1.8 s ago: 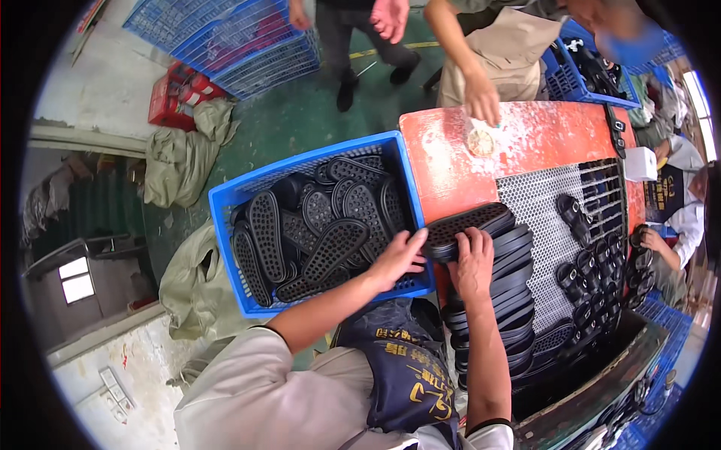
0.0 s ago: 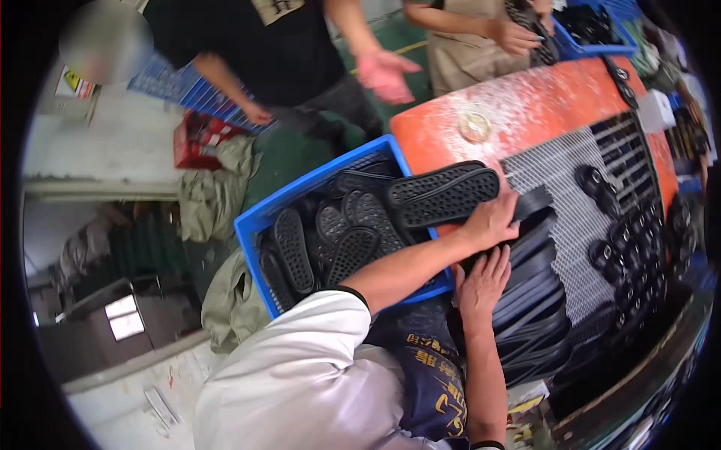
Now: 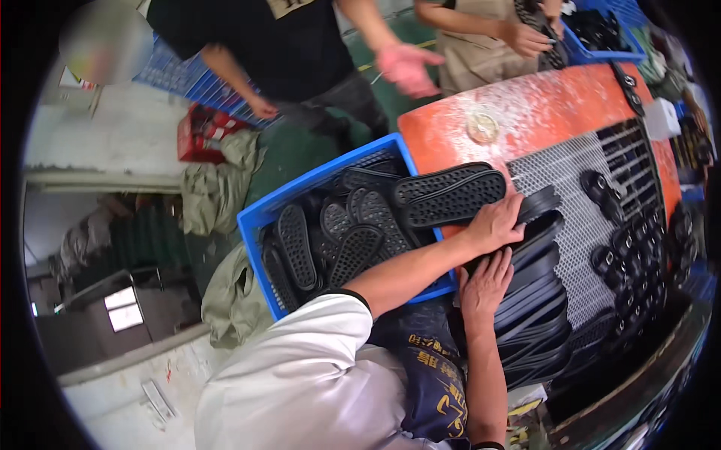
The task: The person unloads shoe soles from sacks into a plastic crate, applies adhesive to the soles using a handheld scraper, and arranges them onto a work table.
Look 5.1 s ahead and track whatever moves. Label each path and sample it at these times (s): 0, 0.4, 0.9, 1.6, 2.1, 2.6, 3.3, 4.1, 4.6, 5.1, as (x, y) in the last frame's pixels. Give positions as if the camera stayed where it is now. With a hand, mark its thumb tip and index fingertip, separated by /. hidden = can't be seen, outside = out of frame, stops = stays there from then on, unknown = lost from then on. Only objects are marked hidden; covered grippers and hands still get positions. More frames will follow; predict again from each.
black shoe soles: (534, 205) (388, 231) (325, 242) (325, 242) (325, 242) (325, 242) (325, 242) hidden hidden hidden
black shoe soles: hidden (515, 244) (514, 247) (529, 232) (498, 237) (489, 225) stops
black shoe soles: hidden hidden hidden hidden (509, 273) (531, 262) (323, 234) (352, 235) stops
black shoe soles: hidden hidden hidden hidden hidden hidden hidden (506, 279) (508, 288) (503, 262)
left hand: (521, 226)/(519, 195) (375, 227)/(364, 199) (407, 257)/(405, 227) (508, 248)/(512, 209) (486, 239)/(492, 212) (515, 279)/(521, 234) (328, 244)/(323, 241) (488, 303)/(493, 272) (487, 312)/(494, 272) (479, 278)/(484, 228)
right hand: (463, 269)/(493, 250) (467, 284)/(496, 245) (480, 289)/(488, 262) (538, 262)/(537, 253) (546, 258)/(545, 245) (566, 262)/(562, 236) (510, 282)/(516, 244) (525, 264)/(526, 264) (527, 276)/(525, 271) (521, 306)/(538, 281)

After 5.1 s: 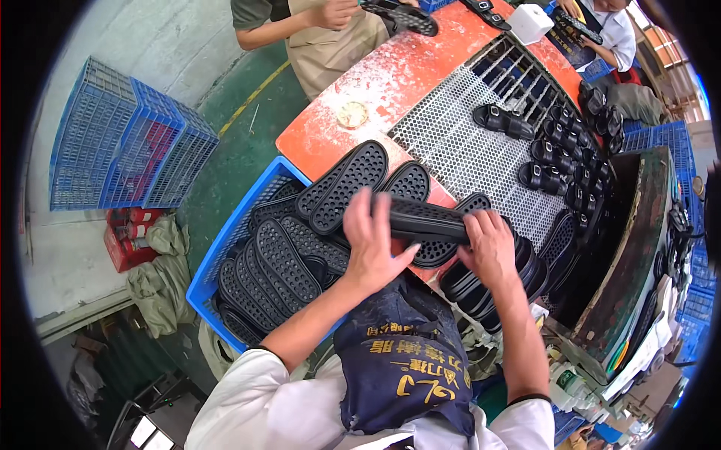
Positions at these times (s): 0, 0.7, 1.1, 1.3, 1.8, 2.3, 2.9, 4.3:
black shoe soles: (422, 222) (337, 211) stops
black shoe soles: (453, 231) (442, 232) (452, 247) (450, 246) (444, 245) (230, 296) (225, 314) (225, 314)
black shoe soles: hidden hidden hidden hidden hidden (464, 239) (471, 241) (385, 204)
left hand: (408, 246)/(385, 200) (341, 214)/(321, 204) (360, 253)/(317, 236) (372, 275)/(332, 253) (409, 311)/(366, 255) (232, 305)/(227, 300) (243, 311)/(216, 316) (387, 281)/(375, 246)
right hand: (464, 252)/(466, 222) (446, 235)/(444, 212) (461, 247)/(447, 229) (464, 253)/(445, 230) (438, 266)/(439, 247) (452, 229)/(497, 230) (475, 237)/(499, 222) (465, 288)/(481, 269)

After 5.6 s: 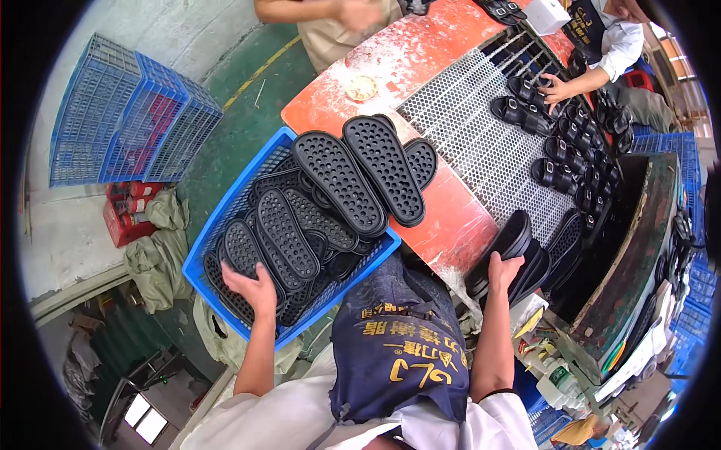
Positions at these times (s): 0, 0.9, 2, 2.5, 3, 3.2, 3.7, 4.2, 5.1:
black shoe soles: (246, 254) hidden (223, 277) hidden hidden hidden hidden hidden hidden
black shoe soles: (501, 250) (345, 158) stops
black shoe soles: hidden (485, 248) (404, 265) (242, 264) (270, 259) (271, 257) (264, 251) stops
black shoe sole: hidden (520, 278) (520, 278) (527, 264) (500, 247) (422, 212) (371, 199) stops
green woven sack: (220, 332) (220, 332) (220, 332) (220, 332) (220, 332) (220, 332) (220, 332) (220, 332) (240, 339)
left hand: (259, 267)/(223, 264) (337, 167)/(330, 133) (359, 259)/(368, 228) (237, 267)/(233, 258) (265, 269)/(246, 263) (269, 268)/(247, 262) (285, 325)/(254, 326) (256, 339)/(237, 347) (275, 328)/(287, 328)
right hand: (495, 253)/(522, 252) (482, 253)/(522, 263) (419, 286)/(407, 275) (504, 261)/(536, 262) (512, 252)/(508, 250) (443, 214)/(436, 213) (422, 222)/(418, 225) (336, 297)/(338, 296) (218, 288)/(212, 277)

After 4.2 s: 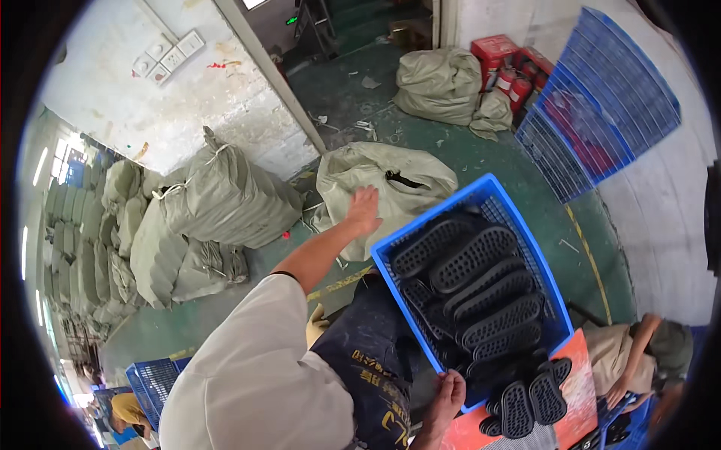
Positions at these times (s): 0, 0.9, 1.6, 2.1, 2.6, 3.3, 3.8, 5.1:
stack of black shoe soles: hidden hidden (408, 219) (415, 213) (372, 194) (456, 426) (449, 449) outside
left hand: (379, 220)/(373, 189) (390, 251)/(383, 262) (419, 201)/(396, 213) (420, 195)/(406, 203) (363, 197)/(357, 194) (419, 416)/(472, 392) (451, 446)/(462, 434) (404, 433)/(444, 436)
right hand: (452, 375)/(449, 373) (444, 189)/(453, 182) (421, 205)/(437, 193) (430, 209)/(443, 210) (377, 220)/(392, 214) (397, 426)/(425, 431) (433, 449)/outside (440, 439)/outside

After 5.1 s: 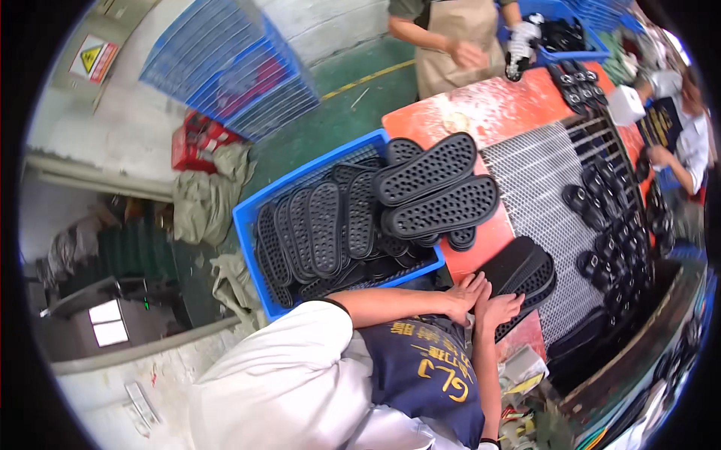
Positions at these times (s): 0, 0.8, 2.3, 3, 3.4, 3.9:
stack of black shoe soles: (513, 281) (516, 279) (400, 192) (416, 193) stops
black shoe soles: hidden (397, 265) (364, 276) stops
black shoe sole: hidden (485, 329) (485, 329) (486, 306) (341, 311) (365, 281)
left hand: (464, 326)/(487, 280) (373, 286)/(368, 250) (404, 188)/(397, 171) unknown
right hand: (489, 284)/(516, 293) (511, 309)/(502, 308) (488, 265)/(506, 273) (471, 327)/(508, 285) (359, 336)/(323, 322) (389, 311)/(365, 302)

